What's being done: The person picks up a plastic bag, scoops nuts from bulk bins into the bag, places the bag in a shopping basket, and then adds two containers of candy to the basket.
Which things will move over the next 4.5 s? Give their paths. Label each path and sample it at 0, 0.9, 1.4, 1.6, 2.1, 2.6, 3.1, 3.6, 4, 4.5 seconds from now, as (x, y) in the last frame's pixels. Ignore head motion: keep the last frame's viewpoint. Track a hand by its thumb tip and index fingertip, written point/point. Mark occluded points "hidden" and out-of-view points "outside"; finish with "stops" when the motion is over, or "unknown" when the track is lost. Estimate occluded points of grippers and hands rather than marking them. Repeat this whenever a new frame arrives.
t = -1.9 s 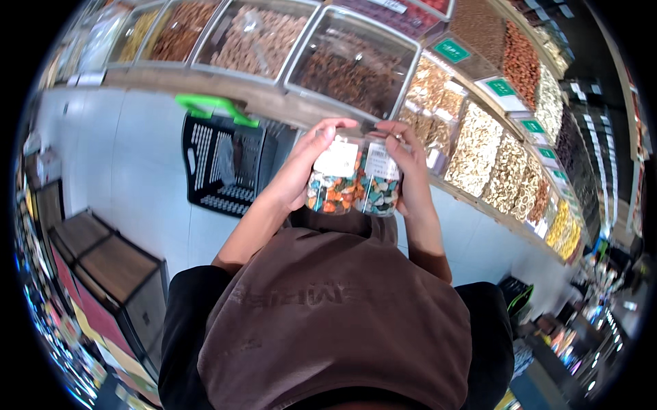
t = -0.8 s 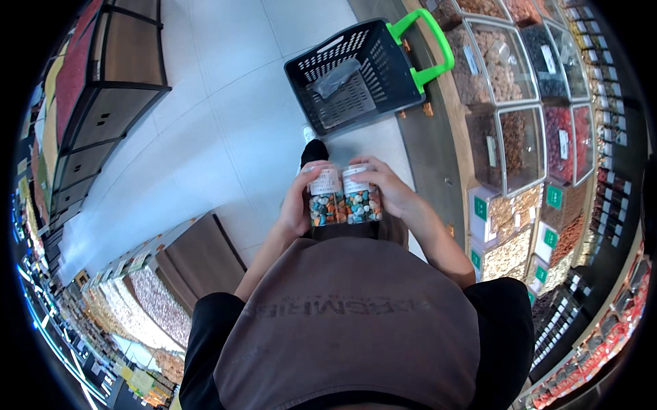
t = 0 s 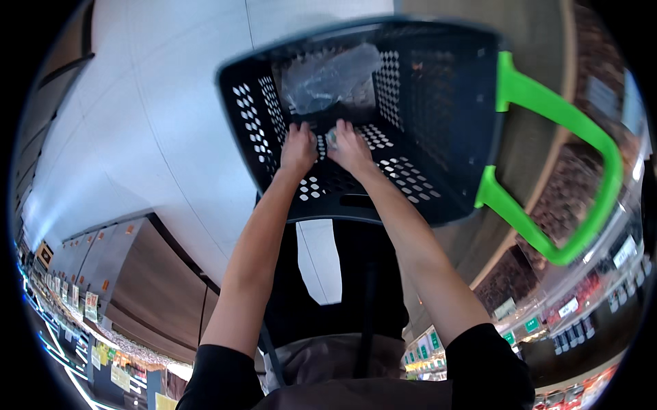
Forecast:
clear jar of colorful candy: (307, 136) (397, 264) stops
clear jar of colorful candy: (334, 138) (377, 199) stops
black shopping basket with green handle: (364, 121) (364, 121) (421, 149) (435, 164) (376, 127) outside hidden hidden hidden hidden
left hand: (311, 144)/(308, 130) (362, 168)/(361, 166) (560, 166)/(552, 177) (533, 190)/(526, 202) (427, 254)/(405, 231) (343, 162)/(303, 130) outside unknown
right hand: (332, 152)/(342, 130) (378, 188)/(387, 179) (459, 337)/(460, 329) (490, 328)/(488, 323) (412, 289)/(410, 285) (420, 265)/(422, 260) (456, 290)/(438, 254) outside (551, 39)/(536, 20) unknown

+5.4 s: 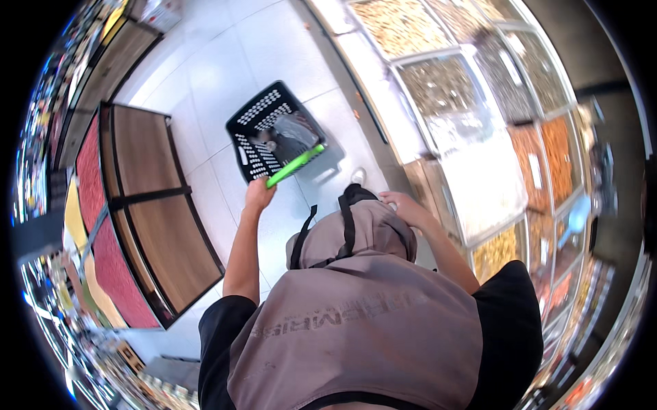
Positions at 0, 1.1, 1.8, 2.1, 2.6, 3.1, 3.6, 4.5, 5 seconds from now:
black shopping basket with green handle: (276, 133) (282, 90) (265, 50) (261, 45) (257, 47) (268, 47) (265, 32) stops
left hand: (275, 184)/(270, 182) (247, 121)/(244, 122) (259, 44)/(251, 51) (269, 22)/(267, 28) (285, 4)/(285, 5) outside outside outside outside
right hand: (383, 211)/(378, 197) (261, 119)/(267, 116) (270, 44)/(274, 31) (272, 41)/(280, 27) (305, 71)/(309, 79) (324, 34)/(326, 41) outside outside outside

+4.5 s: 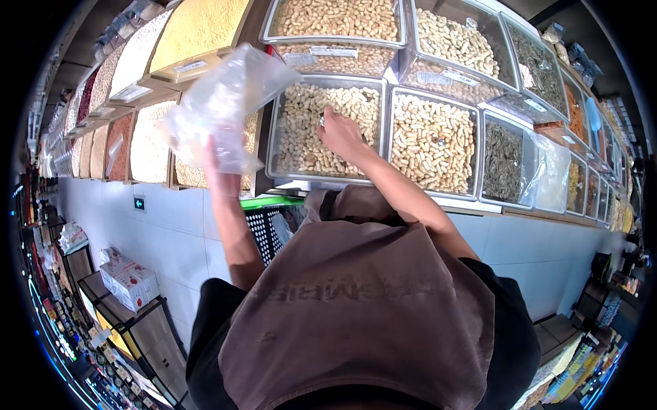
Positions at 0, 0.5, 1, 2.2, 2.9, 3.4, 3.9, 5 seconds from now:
clear plastic bag: (226, 111) (274, 114) (327, 132) (358, 128) (352, 141) (361, 142) (369, 139) (278, 182)
clear bin lid with knob: (326, 126) (358, 104) (486, 156) (477, 150) stops
stack of flat clear plastic bags: (546, 172) (546, 172) (546, 172) (546, 172) (547, 172) (545, 174) (603, 190) (536, 163)
left hand: (207, 138)/(214, 124) (280, 145)/(282, 142) (328, 159)/(325, 151) (355, 144)/(361, 142) (314, 131)/(324, 143) (341, 135)/(351, 151) (354, 139)/(362, 154) (226, 217)/(241, 212)
right hand: (323, 129)/(333, 115) (349, 125)/(363, 111) (493, 161)/(502, 156) (372, 144)/(372, 147) (526, 176)/(542, 186) (516, 175)/(526, 172) (626, 215)/(623, 214) (521, 161)/(520, 158)

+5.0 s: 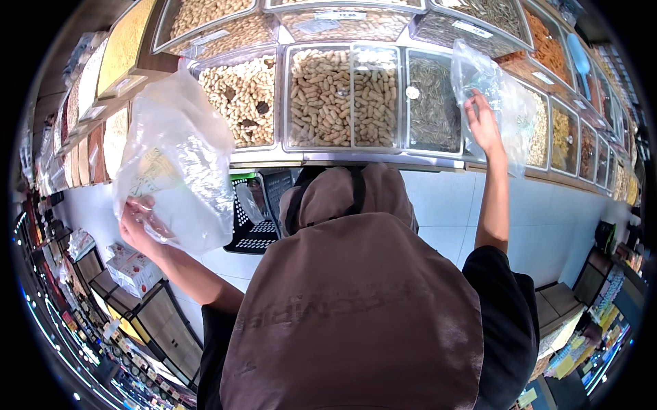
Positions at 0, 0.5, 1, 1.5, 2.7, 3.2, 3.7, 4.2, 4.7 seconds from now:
clear plastic bag: (177, 164) (181, 138) (253, 115) (296, 101) (173, 183) (159, 142) (156, 135) (164, 128) (161, 137)
stack of flat clear plastic bags: (493, 105) (475, 107) (483, 113) (484, 100) (463, 103) stops
blue plastic scoop: (579, 58) (579, 58) (579, 58) (579, 58) (583, 45) (228, 92) (215, 76) (229, 89) (232, 97)
left hand: (122, 202)/(130, 196) (139, 154)/(149, 153) (198, 117)/(212, 128) (231, 120)/(244, 126) (117, 232)/(125, 225) (117, 160)/(125, 154) (122, 144)/(127, 136) (129, 137)/(132, 129) (125, 148)/(131, 141)
right hand: (470, 103)/(472, 100) (447, 136)/(473, 121) (432, 132)/(447, 104) (481, 125)/(495, 96) (572, 84)/(569, 81) (275, 99)/(289, 97) (264, 77)/(279, 79) (272, 91)/(288, 97) (266, 100)/(273, 112)

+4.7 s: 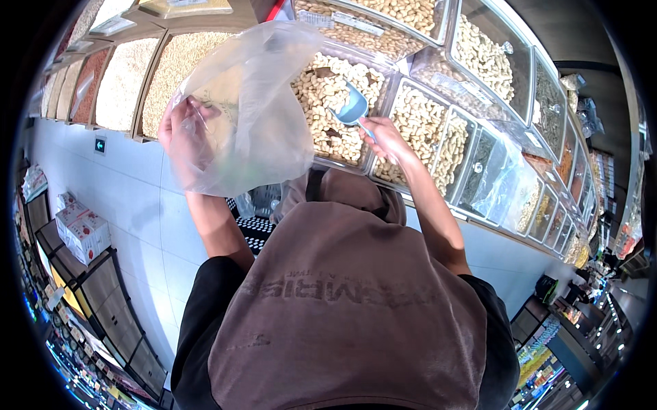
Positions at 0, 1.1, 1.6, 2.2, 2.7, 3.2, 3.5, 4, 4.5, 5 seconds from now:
clear plastic bag: (246, 111) (371, 130) (354, 116) (250, 100) (241, 94) (245, 97) (267, 102) (263, 107) (302, 108) (309, 117)
blue plastic scoop: (351, 107) (474, 122) (382, 122) (373, 113) (333, 109) (336, 103) (334, 98) (340, 112) (411, 97) (397, 79)
left hand: (179, 99)/(192, 93) (347, 79)/(351, 95) (305, 64)/(315, 80) (171, 89)/(182, 90) (169, 85)/(176, 85) (178, 100)/(181, 98) (207, 116)/(206, 108) (185, 119)/(191, 114) (214, 98)/(223, 96) (244, 83)/(253, 85)
right hand: (363, 119)/(364, 134) (525, 163)/(512, 181) (433, 144)/(453, 148) (392, 117)/(404, 132) (337, 122)/(344, 137) (339, 109)/(342, 126) (337, 101)/(343, 115) (354, 121)/(356, 143) (437, 120)/(435, 141) (467, 88)/(485, 114)

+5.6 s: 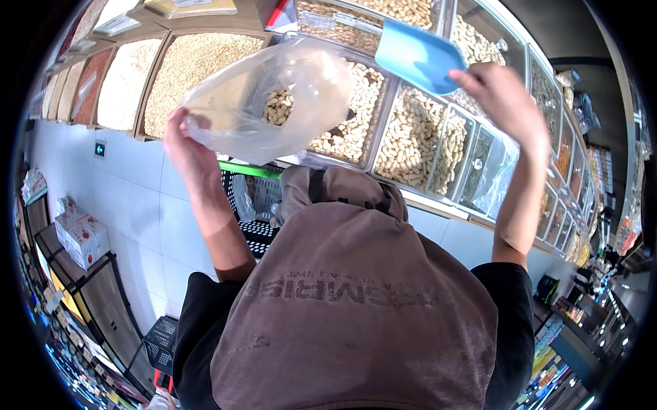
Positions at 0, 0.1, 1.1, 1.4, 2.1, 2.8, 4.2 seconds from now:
clear plastic bag: (269, 100) (261, 109) (261, 97) (265, 104) (332, 95) (286, 96) (278, 105)
blue plastic scoop: (419, 58) (403, 71) (341, 91) (349, 98) (454, 70) (435, 68) (348, 90)
left hand: (181, 106)/(190, 104) (169, 114)/(177, 113) (173, 96)/(180, 98) (175, 103)/(182, 103) (265, 69)/(271, 72) (192, 85)/(204, 79) (190, 107)/(202, 101)
right hand: (453, 77)/(464, 90) (425, 93)/(436, 101) (348, 106)/(347, 119) (357, 117)/(355, 131) (507, 118)/(496, 131) (469, 98)/(475, 105) (347, 105)/(346, 116)

